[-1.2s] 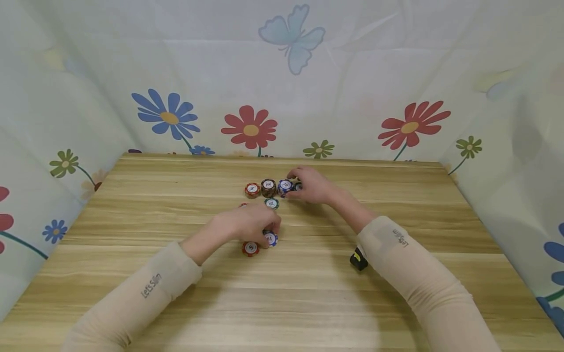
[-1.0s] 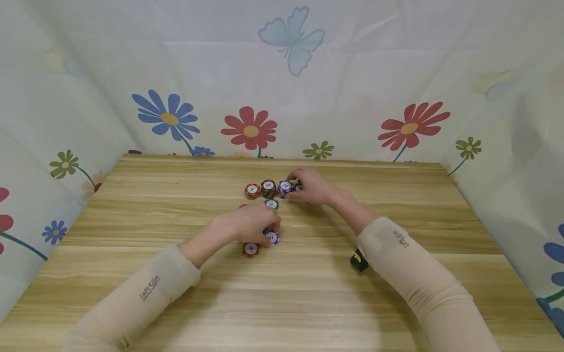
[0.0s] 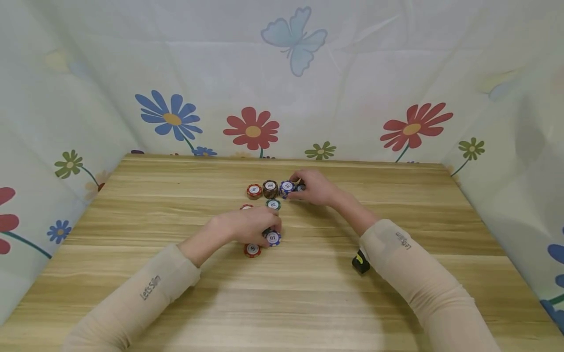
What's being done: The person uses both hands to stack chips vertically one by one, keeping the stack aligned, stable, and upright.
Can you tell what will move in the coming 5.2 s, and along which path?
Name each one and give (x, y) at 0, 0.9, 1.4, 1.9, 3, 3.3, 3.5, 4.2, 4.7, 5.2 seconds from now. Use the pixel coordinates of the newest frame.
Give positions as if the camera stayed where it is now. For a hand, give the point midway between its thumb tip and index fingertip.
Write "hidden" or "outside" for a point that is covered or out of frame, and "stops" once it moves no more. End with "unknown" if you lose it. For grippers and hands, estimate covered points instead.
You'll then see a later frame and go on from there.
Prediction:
purple poker chip: (273, 238) (272, 202) (274, 188) (281, 185) (285, 185) stops
left hand: (279, 239) (278, 201) (280, 189) (287, 186) (286, 187) (288, 188) (288, 187) (288, 188) (278, 196) (267, 224)
right hand: (293, 189) (293, 189) (293, 190) (294, 190) (293, 190) (294, 190) (294, 190) (297, 188) (306, 189) (308, 191)

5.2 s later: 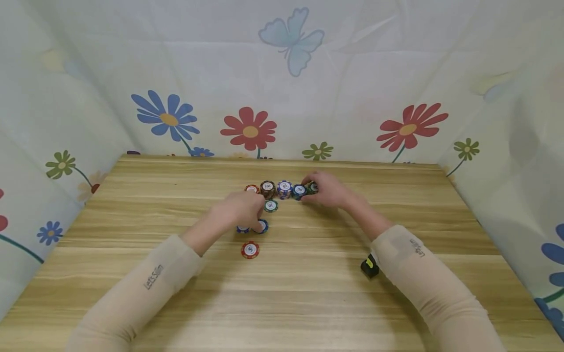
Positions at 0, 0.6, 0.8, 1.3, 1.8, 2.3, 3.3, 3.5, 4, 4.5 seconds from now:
blue poker chip: (261, 227) (266, 224) (267, 224) (269, 225) (279, 209) (285, 199) (298, 187) stops
left hand: (265, 224) (271, 225) (271, 226) (271, 224) (282, 210) (288, 199) (300, 188) stops

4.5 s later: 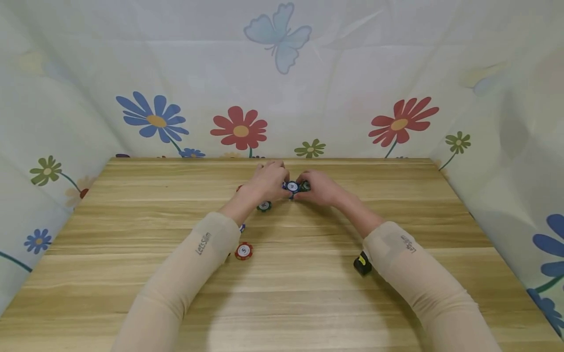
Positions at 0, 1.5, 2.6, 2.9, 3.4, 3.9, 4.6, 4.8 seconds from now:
green poker chip: (264, 205) (266, 206) (273, 213) (273, 214) (282, 209) (295, 195) (302, 186) (303, 185)
left hand: (294, 188) (273, 211) (275, 217) (273, 216) (282, 212) (295, 198) (301, 190) (303, 190)
right hand: (300, 190) (309, 187) (313, 188) stops

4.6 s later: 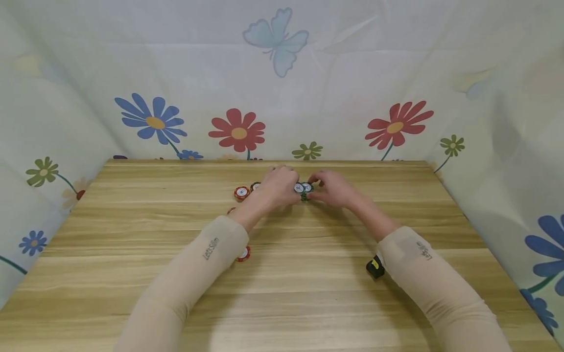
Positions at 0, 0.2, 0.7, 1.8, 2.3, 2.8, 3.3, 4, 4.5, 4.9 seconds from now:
left hand: (299, 192) (300, 191) (306, 191) (307, 189) (300, 191) (280, 193) (257, 210) (244, 246) (250, 244) (250, 243)
right hand: (312, 190) (312, 190) (312, 189) (313, 190) (309, 189) (305, 186) (299, 186) (282, 186) (267, 189) (259, 191)

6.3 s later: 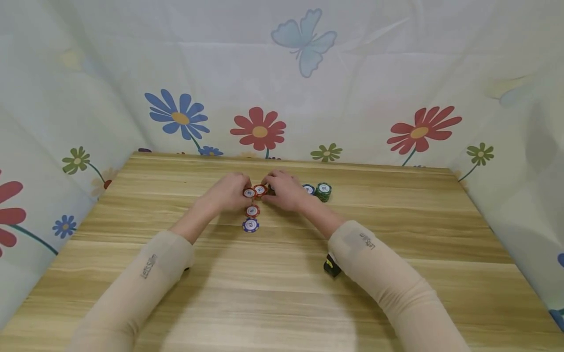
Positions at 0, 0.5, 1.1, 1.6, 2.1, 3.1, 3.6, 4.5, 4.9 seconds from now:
red poker chip: (248, 193) (253, 191) (256, 190) stops
left hand: (255, 196) (258, 193) (258, 190) (260, 191) (262, 191) (257, 219) (259, 221) (262, 227) (262, 227)
right hand: (267, 191) (267, 190) (267, 191) (267, 191) (268, 191) (281, 187) (291, 187) (298, 189) (298, 190)

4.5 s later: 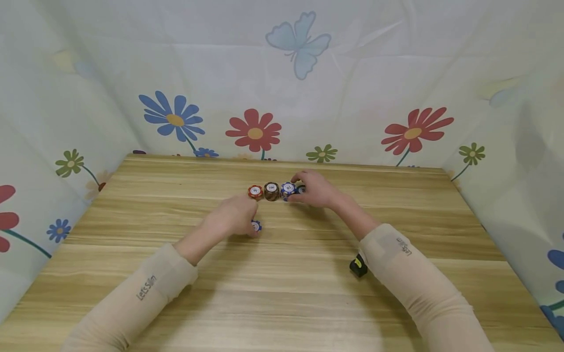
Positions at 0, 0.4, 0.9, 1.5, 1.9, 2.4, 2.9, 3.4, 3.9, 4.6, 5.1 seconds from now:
purple poker chip: (255, 227) (255, 227) (260, 225) (273, 204) (278, 192) (283, 188) (288, 187) stops
left hand: (259, 228) (258, 228) (262, 226) (275, 206) (282, 195) (286, 191) (291, 192) (289, 189) (291, 189) (277, 186) (255, 204)
right hand: (294, 190) (294, 191) (295, 191) (295, 191) (295, 191) (295, 191) (296, 191) (296, 190) (297, 190) (291, 187) (282, 187)

